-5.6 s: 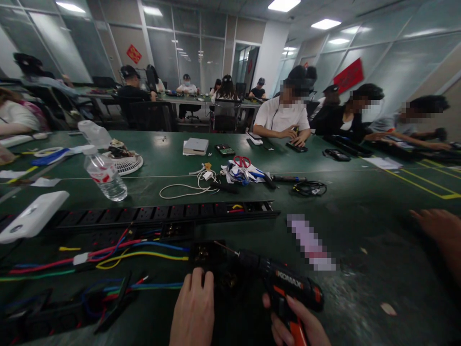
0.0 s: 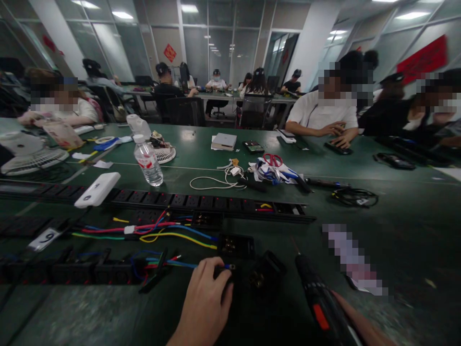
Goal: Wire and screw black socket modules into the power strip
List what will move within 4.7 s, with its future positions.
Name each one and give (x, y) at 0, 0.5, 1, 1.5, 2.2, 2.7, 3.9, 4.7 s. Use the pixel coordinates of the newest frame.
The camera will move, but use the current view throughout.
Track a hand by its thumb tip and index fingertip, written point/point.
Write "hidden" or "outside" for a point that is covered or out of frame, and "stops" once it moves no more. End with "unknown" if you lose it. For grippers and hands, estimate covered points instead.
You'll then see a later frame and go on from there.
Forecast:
black and orange cordless drill: hidden hidden (311, 303) (300, 293) stops
black socket module: (267, 274) (267, 274) (267, 274) (259, 279) (252, 277) (253, 276) hidden hidden
blue and green wires with terminals: (185, 265) (185, 265) (180, 263) (178, 262) stops
left hand: (225, 282)/(232, 274) (226, 287)/(234, 284) (218, 267)/(221, 263) (220, 265)/(223, 269) (217, 278)/(224, 275) (218, 276)/(224, 273) stops

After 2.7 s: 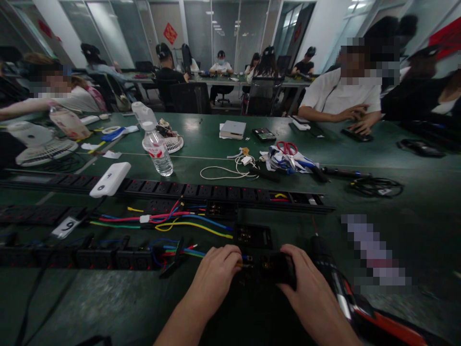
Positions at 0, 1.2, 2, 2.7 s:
right hand: (289, 275)/(281, 251) (253, 259)/(250, 271) (253, 259)/(254, 278) (248, 260)/(251, 281)

